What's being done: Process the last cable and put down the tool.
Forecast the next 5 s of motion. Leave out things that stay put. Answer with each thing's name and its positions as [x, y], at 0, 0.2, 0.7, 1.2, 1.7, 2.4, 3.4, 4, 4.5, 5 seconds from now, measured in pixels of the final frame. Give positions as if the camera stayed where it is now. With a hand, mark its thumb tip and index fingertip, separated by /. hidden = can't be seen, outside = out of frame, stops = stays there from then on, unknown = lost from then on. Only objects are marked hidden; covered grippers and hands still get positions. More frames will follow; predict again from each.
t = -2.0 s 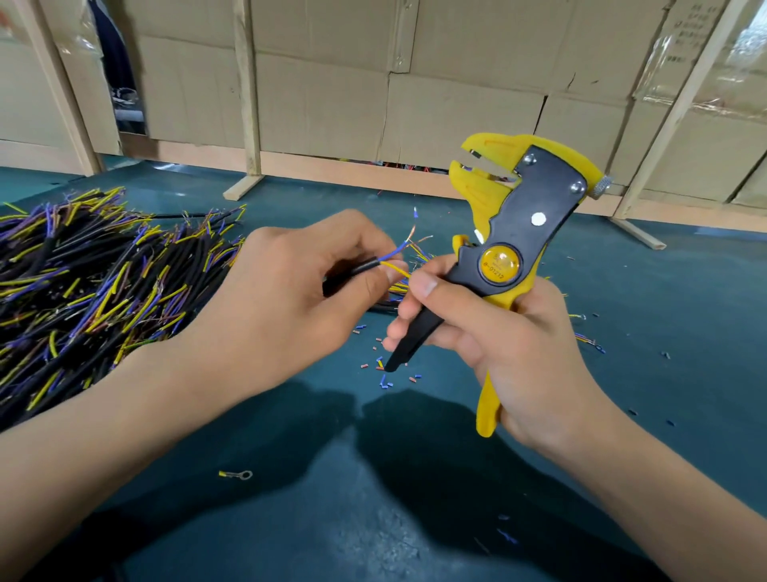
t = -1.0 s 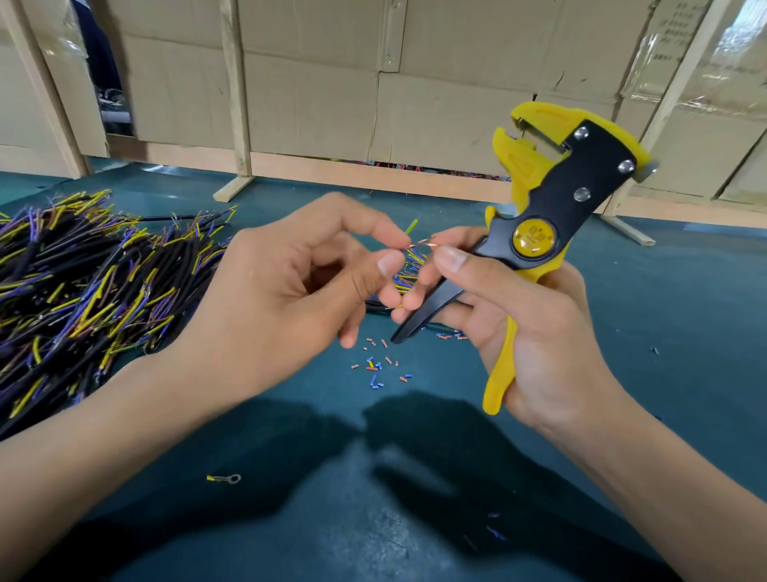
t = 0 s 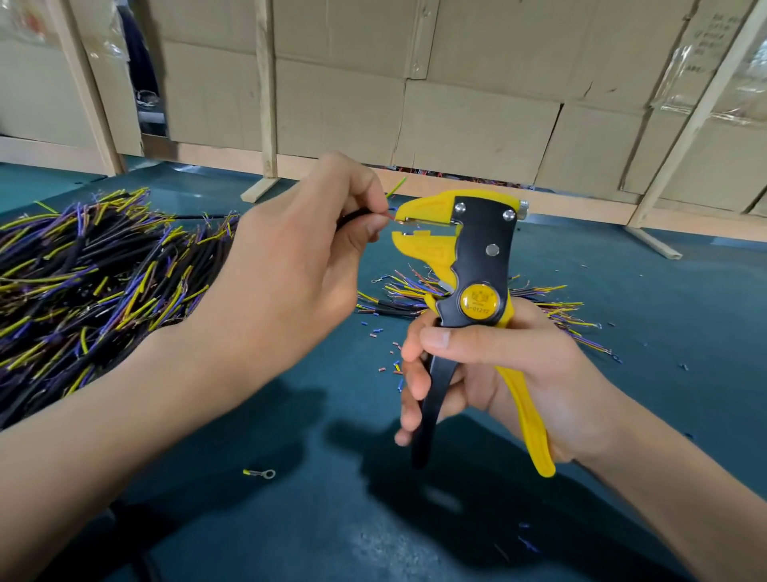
yellow and black wire stripper: [479, 301] [480, 299] [489, 300] [496, 305] [497, 310] [497, 316] [497, 315] [573, 256] [524, 273] [510, 307]
short black three-core cable: [340, 223] [343, 227] [350, 247] [350, 257] [352, 262] [353, 256] [357, 266] [384, 289] [386, 277] [339, 245]
left hand: [363, 216]/[367, 204] [374, 218]/[372, 207] [386, 230]/[389, 214] [400, 221]/[400, 207] [406, 225]/[383, 199] [403, 231]/[385, 203] [415, 230]/[423, 210] [444, 271]/[447, 273] [436, 265]/[447, 261] [394, 210]/[404, 201]
right hand: [419, 344]/[400, 364] [420, 341]/[404, 363] [425, 348]/[422, 362] [431, 352]/[423, 366] [430, 353]/[426, 368] [430, 360]/[427, 372] [428, 342]/[414, 354] [486, 259]/[480, 270] [457, 280]/[448, 299] [433, 342]/[425, 345]

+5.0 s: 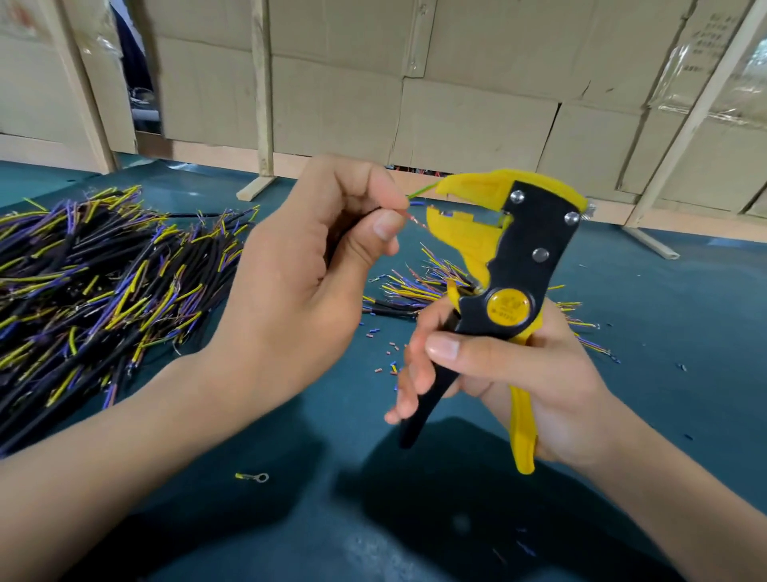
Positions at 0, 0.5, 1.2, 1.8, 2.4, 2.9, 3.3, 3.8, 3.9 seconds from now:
yellow and black wire stripper: [508, 307] [503, 314] [507, 313] [513, 295] [503, 279] [545, 263] [545, 271] [518, 264] [488, 275]
short black three-core cable: [333, 244] [341, 247] [340, 255] [335, 251] [305, 209] [386, 274] hidden hidden hidden
left hand: [390, 208]/[400, 198] [399, 215]/[414, 192] [406, 217]/[404, 195] [389, 232]/[388, 209] [279, 224]/[398, 197] [411, 270]/[421, 279] [331, 244]/[307, 205] [203, 256]/[191, 252] [174, 229]/[157, 218]
right hand: [430, 342]/[422, 346] [430, 347]/[423, 356] [428, 358]/[436, 381] [440, 347]/[474, 374] [454, 333]/[485, 359] [493, 296]/[494, 314] [502, 304]/[500, 315] [470, 281]/[454, 298] [443, 292]/[421, 317]

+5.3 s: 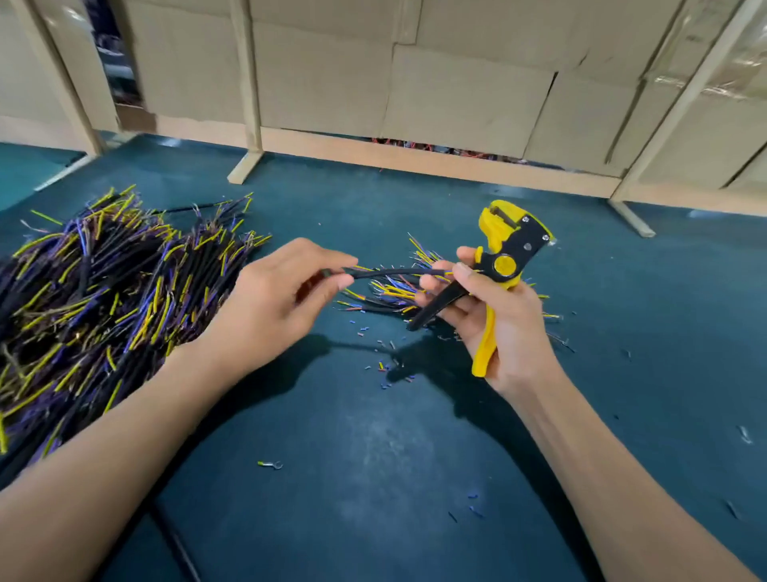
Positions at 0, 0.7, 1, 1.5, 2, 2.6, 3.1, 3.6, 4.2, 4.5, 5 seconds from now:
yellow and black wire stripper: [505, 266] [498, 272] [456, 289] [462, 279] [466, 278] [460, 279] [451, 285] [435, 299] [420, 317] stops
short black three-core cable: [381, 272] [388, 264] [353, 287] [320, 364] [333, 320] [332, 307] [326, 297] [304, 285] stops
left hand: [344, 276]/[352, 262] [324, 241]/[318, 222] [312, 223]/[328, 226] [369, 266]/[373, 286] [377, 289]/[387, 272] [371, 289]/[382, 276] [361, 268]/[370, 282] [346, 254]/[353, 256] [347, 260]/[350, 267] stops
right hand: [452, 272]/[453, 257] [446, 278]/[448, 267] [407, 315]/[399, 296] [409, 288]/[409, 278] [411, 292]/[422, 270] [401, 298]/[412, 275] [395, 300]/[407, 280] [389, 312]/[377, 305] [374, 332]/[365, 324] [374, 336]/[364, 327] [373, 337]/[367, 334]

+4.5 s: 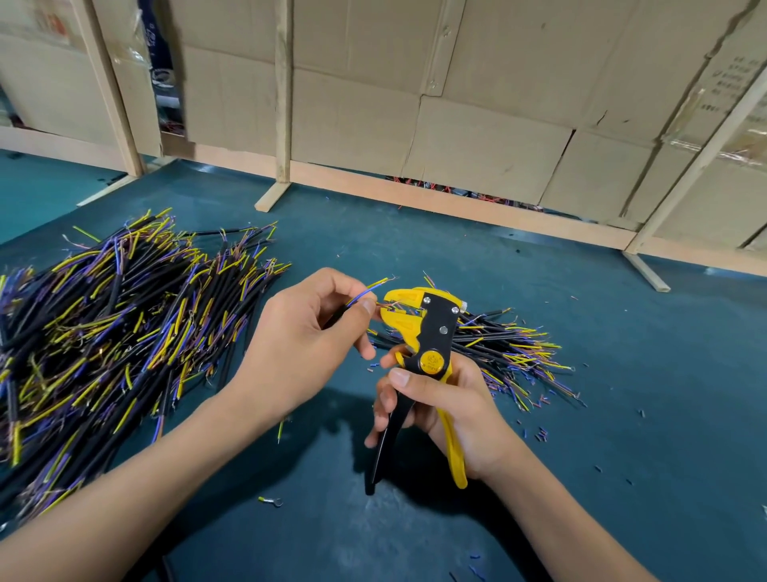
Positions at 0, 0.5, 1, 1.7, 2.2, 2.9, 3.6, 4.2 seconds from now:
short black three-core cable: [326, 324] [325, 326] [338, 333] [304, 309] [309, 322] [325, 338] [323, 342] [305, 334]
left hand: [368, 299]/[370, 306] [370, 298]/[373, 304] [371, 310]/[372, 303] [340, 284]/[342, 281] [344, 288]/[353, 282] [360, 298]/[372, 295] [350, 295]/[369, 294] [335, 311]/[367, 318]
right hand: [385, 377]/[377, 366] [385, 378]/[379, 374] [398, 384]/[409, 413] [391, 370]/[401, 384] [384, 373]/[388, 385] [382, 377]/[386, 389] [384, 387]/[387, 401] [393, 396]/[412, 408]

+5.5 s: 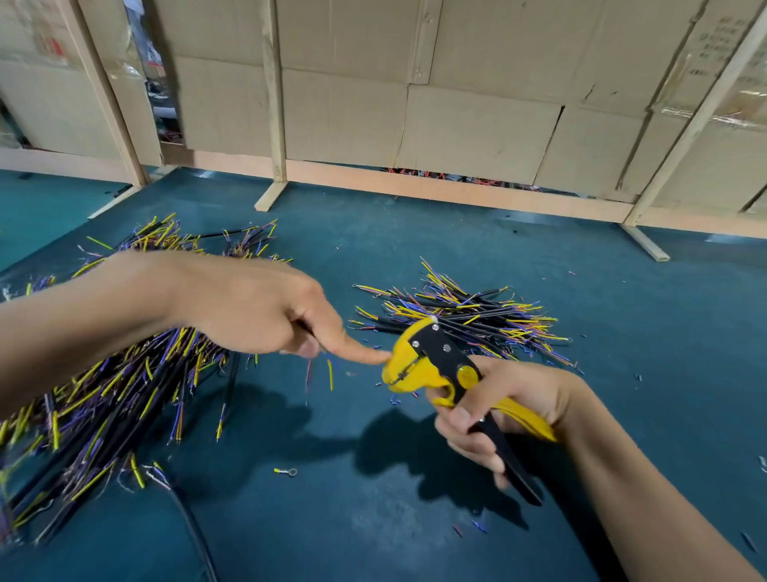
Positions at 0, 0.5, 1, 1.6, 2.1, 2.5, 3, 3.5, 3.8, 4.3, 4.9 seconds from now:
yellow and black wire stripper: [467, 377] [536, 324] [532, 323] [475, 309] [471, 289] [488, 286] [458, 302] [472, 294] [484, 291] [469, 298] [471, 298]
short black three-core cable: [306, 328] [438, 275] [446, 287] hidden hidden hidden hidden hidden hidden hidden hidden
short black three-core cable: hidden hidden hidden hidden [359, 237] [405, 294] [364, 262] [384, 263] [366, 266] [340, 247] [358, 256]
left hand: [314, 346]/[379, 372] [440, 253]/[447, 244] [447, 259]/[430, 278] [250, 285]/[244, 263] [354, 242]/[367, 238] [407, 292]/[428, 274] [366, 261]/[371, 241] [411, 297]/[418, 264] [411, 315]/[419, 276] [383, 281]/[389, 245] [401, 297]/[401, 279]
right hand: [449, 428]/[456, 421] [503, 349]/[493, 356] [499, 343]/[489, 353] [443, 314]/[436, 333] [444, 297]/[432, 300] [439, 307]/[448, 297] [404, 343]/[409, 320] [416, 327]/[427, 305] [428, 318]/[438, 296] [422, 318]/[426, 316] [417, 324]/[428, 313]

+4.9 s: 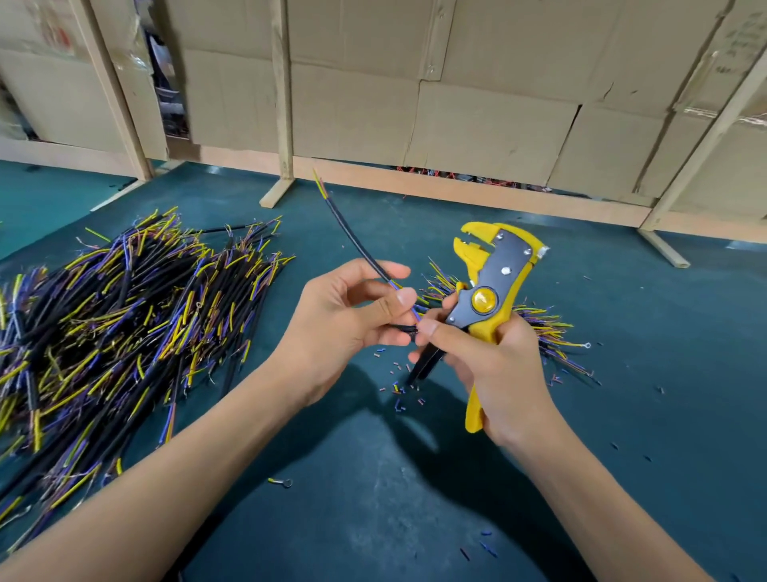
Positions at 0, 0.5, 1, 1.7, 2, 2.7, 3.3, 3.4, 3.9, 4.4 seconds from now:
yellow and black wire stripper: [484, 300] [488, 297] [490, 293] [482, 304] [454, 334] [460, 334] [464, 330] [466, 328] [482, 320] [468, 331]
short black three-core cable: [363, 252] [385, 272] [379, 326] [351, 313] [333, 294] [345, 297] [346, 295] [343, 293] [341, 304] [331, 287]
left hand: [408, 297]/[409, 278] [388, 314]/[392, 271] [424, 342]/[421, 317] [402, 303]/[398, 312] [380, 286]/[382, 292] [384, 288]/[389, 295] [385, 284]/[391, 289] [385, 283]/[394, 285] [381, 298]/[407, 273] [377, 269]/[395, 246]
right hand: [425, 327]/[437, 315] [433, 323]/[448, 310] [437, 318]/[449, 306] [433, 336]/[435, 322] [413, 378]/[409, 361] [420, 376]/[418, 363] [416, 344]/[435, 368] [416, 335]/[441, 367] [437, 339]/[459, 365] [423, 355]/[426, 370]

